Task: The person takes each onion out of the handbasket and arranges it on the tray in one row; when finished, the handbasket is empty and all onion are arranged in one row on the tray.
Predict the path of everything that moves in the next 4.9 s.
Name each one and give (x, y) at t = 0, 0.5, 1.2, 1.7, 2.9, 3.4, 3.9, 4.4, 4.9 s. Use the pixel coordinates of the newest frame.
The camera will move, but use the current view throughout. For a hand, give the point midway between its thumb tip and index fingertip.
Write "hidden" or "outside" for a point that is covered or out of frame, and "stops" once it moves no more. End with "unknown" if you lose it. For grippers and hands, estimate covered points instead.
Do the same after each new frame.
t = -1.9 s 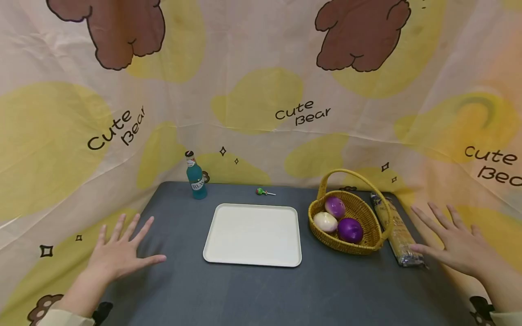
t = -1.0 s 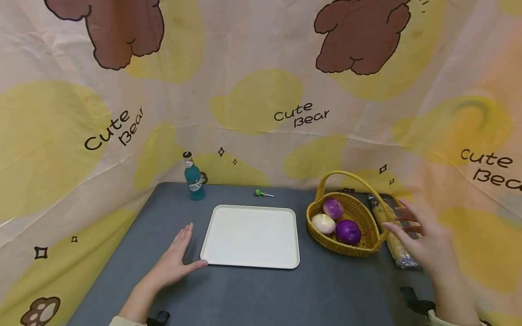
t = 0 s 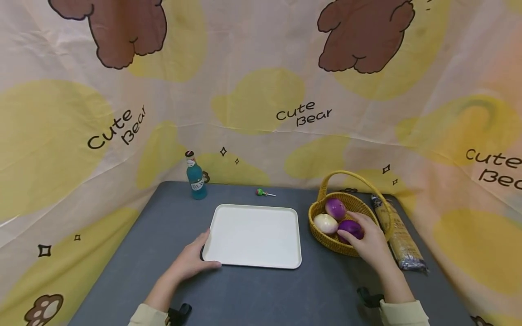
dark purple onion: (351, 230) (349, 230) (347, 230) (348, 223) (323, 212) (307, 212) (294, 214) (283, 214) (274, 215)
right hand: (340, 223) (342, 223) (343, 228) (345, 220) (318, 209) (301, 209) (286, 211) (277, 212) (267, 212)

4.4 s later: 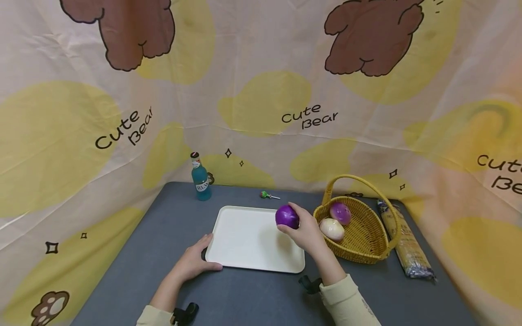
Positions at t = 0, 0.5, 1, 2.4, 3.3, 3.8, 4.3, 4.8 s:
dark purple onion: (287, 217) (278, 218) (268, 217) (238, 222) (231, 225) stops
right hand: (281, 215) (271, 215) (261, 214) (232, 219) (226, 222) (226, 222) (231, 219) (247, 215)

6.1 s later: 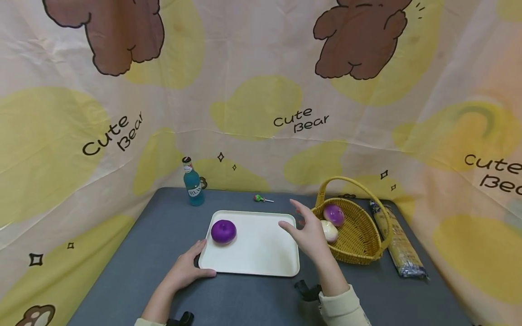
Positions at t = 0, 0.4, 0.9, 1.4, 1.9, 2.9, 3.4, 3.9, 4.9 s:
white onion: (329, 231) (329, 231) (329, 231) (329, 231) (323, 230) (323, 227) (321, 215) (313, 213) (290, 213)
right hand: (281, 212) (293, 214) (308, 216) (320, 217) (324, 221) (323, 225) (322, 214) (314, 212) (289, 213)

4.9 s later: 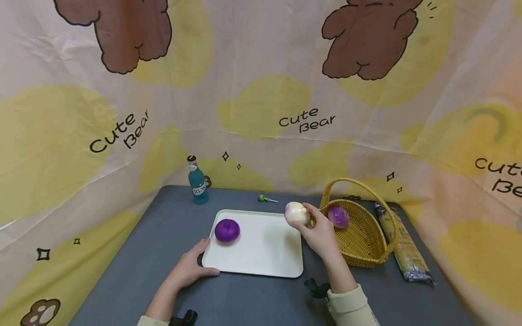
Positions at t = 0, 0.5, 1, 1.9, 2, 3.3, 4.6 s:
white onion: (297, 215) (285, 216) (273, 221) (262, 227) (261, 228) (255, 233) (256, 234)
right hand: (294, 214) (282, 215) (270, 220) (259, 226) (257, 227) (255, 230) (276, 217)

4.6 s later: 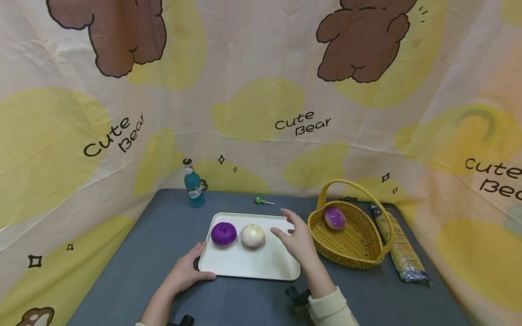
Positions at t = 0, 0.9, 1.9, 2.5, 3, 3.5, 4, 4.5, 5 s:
light purple onion: (335, 218) (335, 218) (335, 215) (334, 216) (332, 215) (326, 214) (308, 218) (294, 222) (282, 228)
right hand: (273, 219) (305, 213) (331, 207) (330, 214) (329, 214) (323, 213) (304, 217) (288, 222) (277, 228)

